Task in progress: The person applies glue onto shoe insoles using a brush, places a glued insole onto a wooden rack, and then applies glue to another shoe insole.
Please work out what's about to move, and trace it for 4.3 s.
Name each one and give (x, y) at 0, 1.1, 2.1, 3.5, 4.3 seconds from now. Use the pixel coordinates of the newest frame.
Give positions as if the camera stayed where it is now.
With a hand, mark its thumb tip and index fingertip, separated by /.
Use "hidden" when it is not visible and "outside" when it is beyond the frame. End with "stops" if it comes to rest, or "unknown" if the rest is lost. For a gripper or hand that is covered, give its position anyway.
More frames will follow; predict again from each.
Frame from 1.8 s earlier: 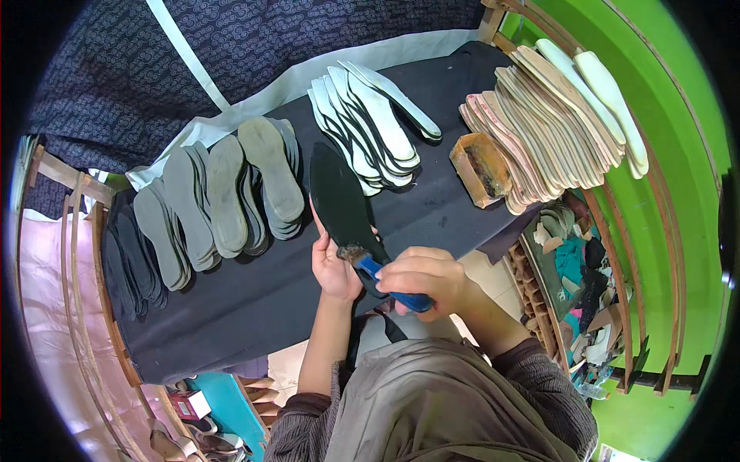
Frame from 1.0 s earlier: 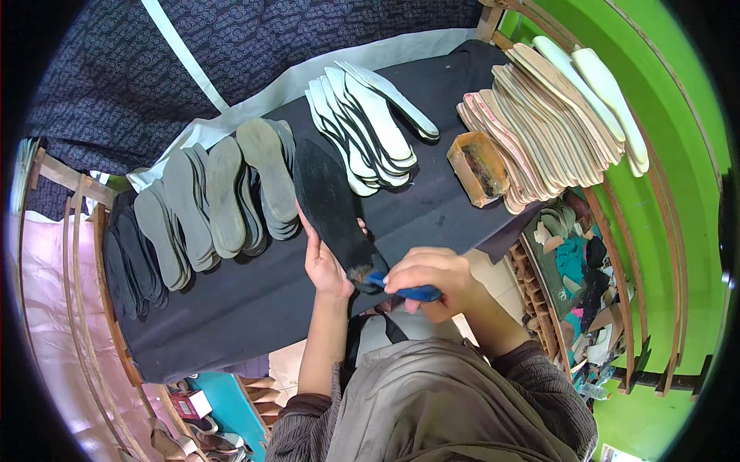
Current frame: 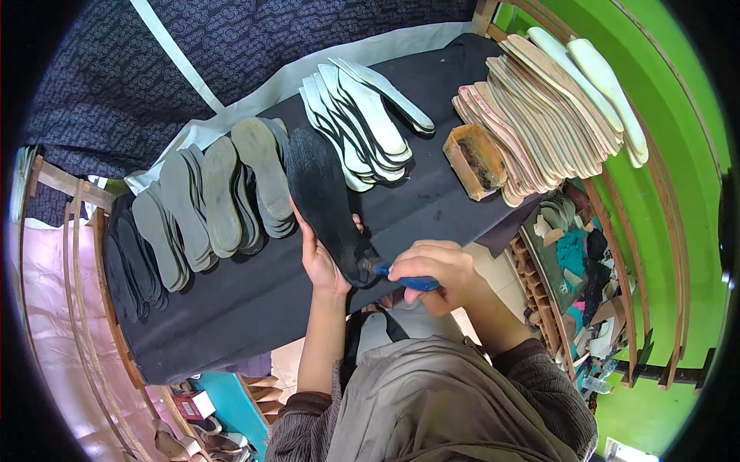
blue-handled glue brush: (397, 275) (376, 278) (397, 284) (391, 298) (393, 296)
left hand: (303, 222)/(299, 195) (299, 223)/(294, 194) (302, 222)/(296, 193) (296, 223)/(320, 200) (294, 223)/(318, 202)
right hand: (400, 295)/(397, 280) (383, 301)/(379, 282) (409, 297)/(400, 285) (406, 302)/(395, 291) (402, 311)/(395, 300)

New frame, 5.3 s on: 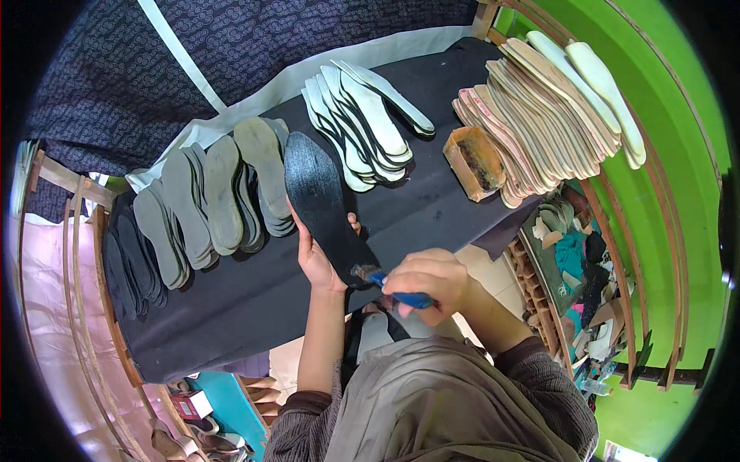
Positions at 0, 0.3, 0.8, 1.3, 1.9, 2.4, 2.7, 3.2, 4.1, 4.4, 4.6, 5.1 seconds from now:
black insole: (325, 209) (334, 207) (350, 207) (367, 207) (349, 207) (332, 209) (333, 208) (333, 212) (386, 196) (567, 250) (636, 318) (639, 372)
blue-handled glue brush: (391, 286) (379, 273) (379, 256) (370, 241) (407, 192) (386, 312) (386, 308) (510, 186) (487, 187) stops
right hand: (401, 299)/(392, 289) (383, 289)/(381, 273) (392, 265)/(382, 254) (384, 262)/(374, 251) (405, 221)/(404, 201) (405, 324)/(385, 317) (409, 320)/(387, 314) (523, 193)/(522, 185) (489, 229)/(519, 208) (513, 323)/(551, 284) (546, 366)/(585, 329) (585, 392)/(606, 385)

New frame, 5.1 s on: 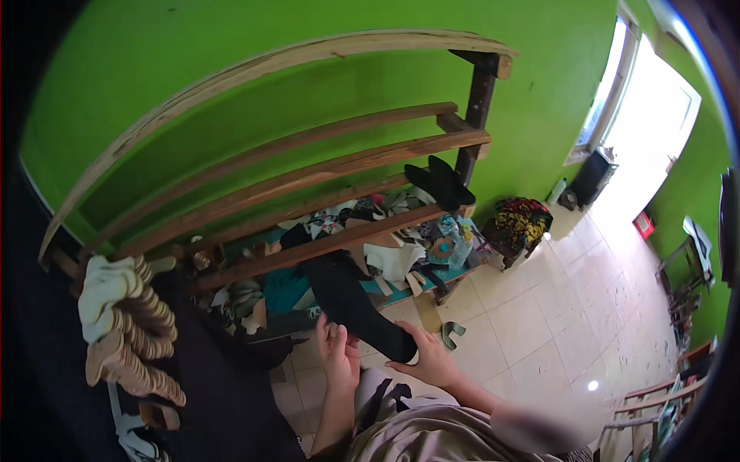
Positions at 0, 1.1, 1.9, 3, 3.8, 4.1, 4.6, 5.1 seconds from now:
black insole: (356, 308) (411, 203) stops
left hand: (340, 328)/(322, 308) (391, 215)/(384, 211) (382, 218)/(376, 214) (326, 416)/(313, 412) outside unknown
right hand: (389, 365)/(400, 321) (420, 230)/(435, 211) (422, 229)/(432, 211) (375, 360)/(373, 355) outside outside outside outside

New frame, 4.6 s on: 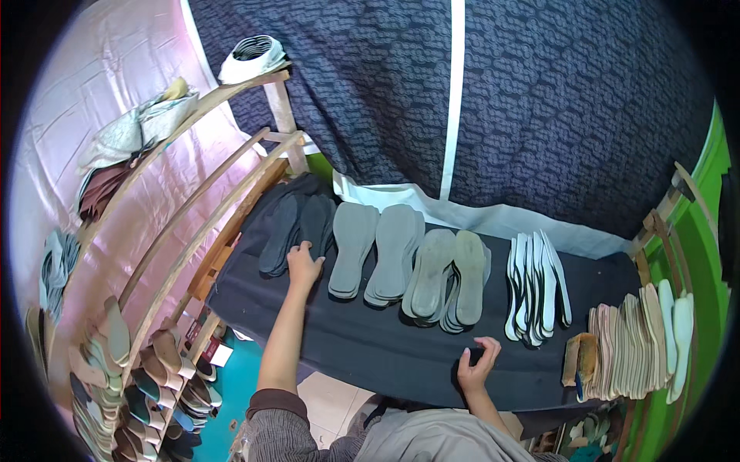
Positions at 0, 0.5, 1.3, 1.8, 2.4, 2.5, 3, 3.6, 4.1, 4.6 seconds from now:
blue-handled glue brush: (579, 378) (579, 378) (579, 378) (571, 381) (585, 376) (592, 371) (538, 376) (540, 338) (522, 368) (524, 361)
black insole: (277, 234) (283, 226) (486, 354) (496, 347) (474, 338) (485, 342) (504, 353) (503, 357) (502, 355) (499, 351)
left hand: (319, 259)/(307, 243) (302, 251)/(285, 236) (475, 352)/(479, 334) (484, 336)/(504, 344) (454, 329)/(491, 329) (462, 333)/(498, 331) (481, 344)/(513, 350) (484, 347)/(515, 358) (483, 348)/(511, 357) (478, 344)/(503, 349)
right hand: (466, 350)/(477, 340) (476, 351)/(488, 342) (492, 372)/(501, 362) (557, 399)/(585, 392) (582, 380)/(587, 373) (591, 377)/(596, 371) (537, 380)/(543, 370) (533, 357)/(542, 342) (528, 372)/(527, 364) (527, 366)/(525, 359)

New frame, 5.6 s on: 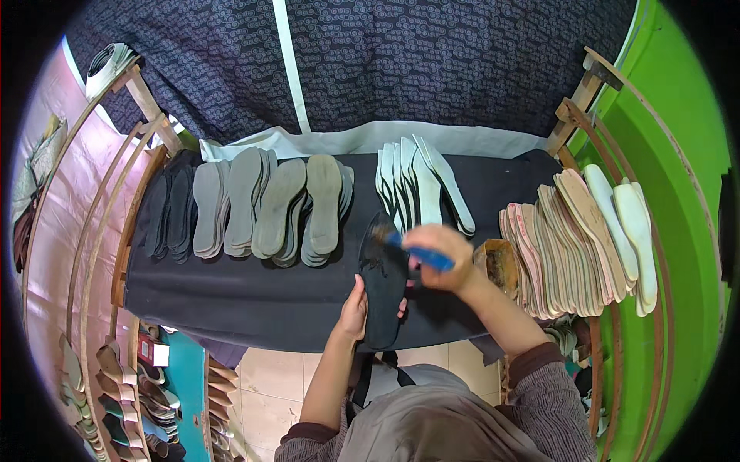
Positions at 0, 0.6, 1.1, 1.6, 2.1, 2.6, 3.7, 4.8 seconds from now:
blue-handled glue brush: (410, 247) (408, 238) (406, 240) (396, 306) (396, 322) (393, 277) (384, 300) (396, 279)
black insole: (383, 280) (380, 277) (377, 277) (369, 275) (364, 274) (368, 278) (370, 275) (377, 279)
left hand: (355, 272)/(404, 280) (351, 272)/(399, 276) (345, 272)/(395, 276) (342, 272)/(384, 263) (336, 271)/(379, 260) (339, 273)/(385, 276) (347, 276)/(380, 265) (327, 276)/(383, 270)
right hand: (413, 249)/(409, 240) (415, 246)/(406, 236) (407, 254)/(403, 239) (397, 315)/(395, 301) (398, 329)/(393, 317) (397, 282)/(393, 272) (388, 307)/(383, 298) (402, 286)/(394, 276)

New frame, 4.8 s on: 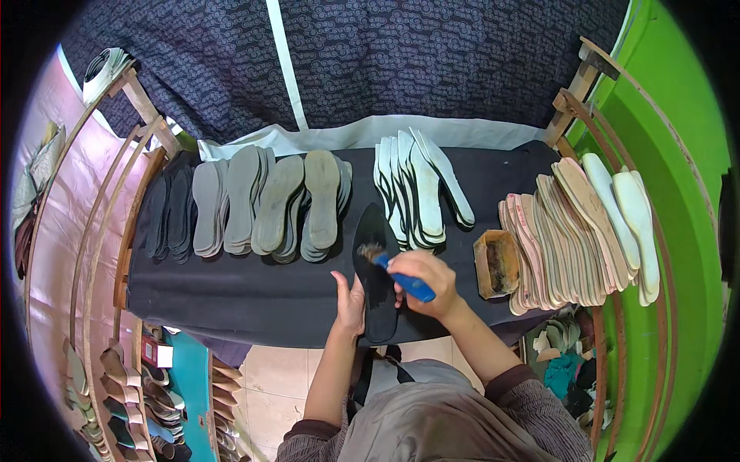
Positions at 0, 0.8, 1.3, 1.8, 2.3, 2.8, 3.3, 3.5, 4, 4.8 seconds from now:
blue-handled glue brush: (395, 271) (413, 263) (411, 242) (410, 250) (386, 269) (391, 270) (401, 275) (395, 262) (401, 262) (387, 270)
black insole: (377, 273) (370, 275) (377, 273) (371, 273) (356, 272) (359, 268) (361, 269) stops
left hand: (326, 271)/(383, 264) (338, 269)/(392, 268) (344, 269)/(397, 269) (338, 269)/(391, 267) (328, 271)/(373, 260) (332, 267)/(367, 250) (334, 269)/(377, 259) stops
right hand: (402, 279)/(393, 268) (417, 272)/(410, 261) (410, 255)/(410, 241) (407, 261)/(407, 249) (396, 274)/(385, 264) (393, 278)/(393, 268) (411, 283)/(399, 271) (404, 272)/(395, 261) (404, 270)/(397, 260) (389, 276)/(384, 266)

